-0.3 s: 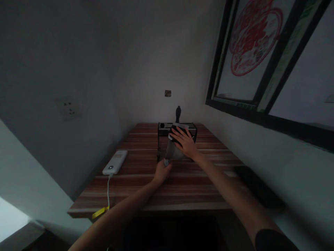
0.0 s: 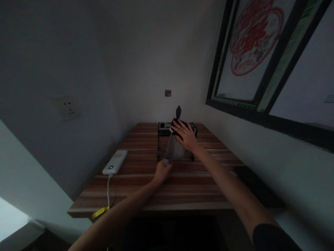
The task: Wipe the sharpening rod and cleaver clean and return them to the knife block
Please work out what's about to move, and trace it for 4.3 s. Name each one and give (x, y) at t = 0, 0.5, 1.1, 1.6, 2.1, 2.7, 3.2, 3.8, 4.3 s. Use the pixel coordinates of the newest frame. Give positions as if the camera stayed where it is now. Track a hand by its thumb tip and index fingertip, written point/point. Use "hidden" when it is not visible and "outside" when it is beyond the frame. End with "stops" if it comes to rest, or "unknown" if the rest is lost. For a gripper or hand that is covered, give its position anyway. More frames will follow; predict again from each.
black cleaning cloth with white edge: (181, 128) (180, 130) (175, 158) (176, 154) (178, 136) (181, 126) (198, 117) (199, 147) (194, 155)
right hand: (176, 135)/(171, 127) (175, 138)/(170, 129) (170, 168)/(163, 159) (170, 164)/(164, 155) (174, 145)/(168, 136) (176, 133)/(171, 125) (203, 117)/(200, 112) (206, 145)/(204, 143) (198, 149)/(198, 145)

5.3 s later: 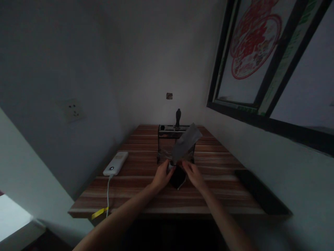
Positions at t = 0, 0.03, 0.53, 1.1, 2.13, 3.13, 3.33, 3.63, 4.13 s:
steel cleaver: (186, 142) (186, 142) (188, 144) (185, 138) (203, 142) (177, 142) stops
black cleaning cloth with white edge: (178, 177) (178, 177) (178, 177) (178, 177) (177, 178) (168, 178) (168, 178) (168, 179) (163, 176)
left hand: (174, 168)/(174, 164) (174, 168)/(175, 163) (172, 169)/(175, 163) (180, 174)/(181, 165) (178, 175)/(182, 170) (168, 172)/(167, 168) (168, 173)/(168, 169) (168, 174)/(168, 168) (165, 173)/(167, 170)
right hand: (181, 163)/(176, 162) (179, 165)/(175, 162) (172, 167)/(171, 165) (179, 165)/(178, 159) (197, 165)/(199, 171) (181, 164)/(184, 169) (182, 164)/(186, 171) (182, 164)/(186, 171) (182, 164)/(183, 167)

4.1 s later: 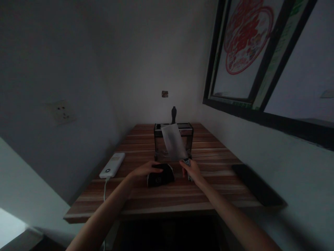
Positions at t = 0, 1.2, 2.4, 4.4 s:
black cleaning cloth with white edge: (161, 175) (167, 130) (171, 130) (179, 157)
left hand: (163, 172)/(165, 169) (170, 136)/(176, 125) (173, 138)/(181, 129) (185, 169)/(191, 158)

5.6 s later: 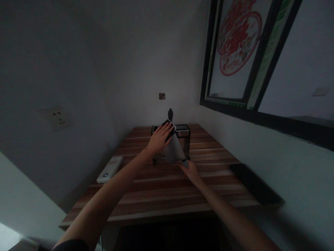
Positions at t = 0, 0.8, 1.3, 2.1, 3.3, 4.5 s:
black cleaning cloth with white edge: (165, 132) (170, 139) (176, 157) (175, 154) (171, 135) (178, 159)
left hand: (171, 137)/(174, 127) (175, 148)/(179, 137) (181, 168)/(187, 157) (182, 164)/(188, 153) (176, 143)/(181, 133) (183, 170)/(191, 161)

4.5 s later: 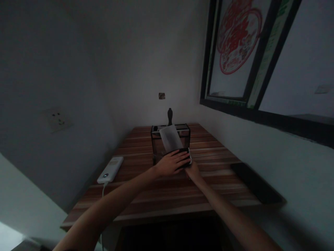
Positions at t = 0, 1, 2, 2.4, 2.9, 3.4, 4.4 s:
black cleaning cloth with white edge: (178, 158) (170, 130) (177, 156) (179, 159) (178, 158) (172, 140) (170, 135)
left hand: (183, 170)/(191, 160) (174, 138)/(180, 129) (183, 167)/(190, 157) (185, 171)/(192, 161) (183, 169)/(191, 160) (176, 149)/(181, 139) (176, 143)/(180, 132)

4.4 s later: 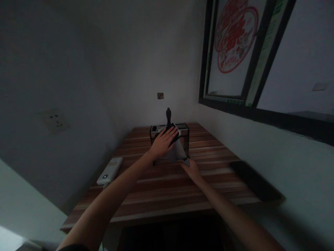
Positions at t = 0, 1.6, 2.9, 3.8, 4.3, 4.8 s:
black cleaning cloth with white edge: (169, 135) (176, 156) (168, 131) (179, 160) (178, 159) (176, 152)
left hand: (175, 143)/(179, 132) (184, 166)/(189, 155) (173, 137)/(178, 126) (185, 170)/(190, 158) (184, 170)/(191, 160) (181, 162)/(187, 152)

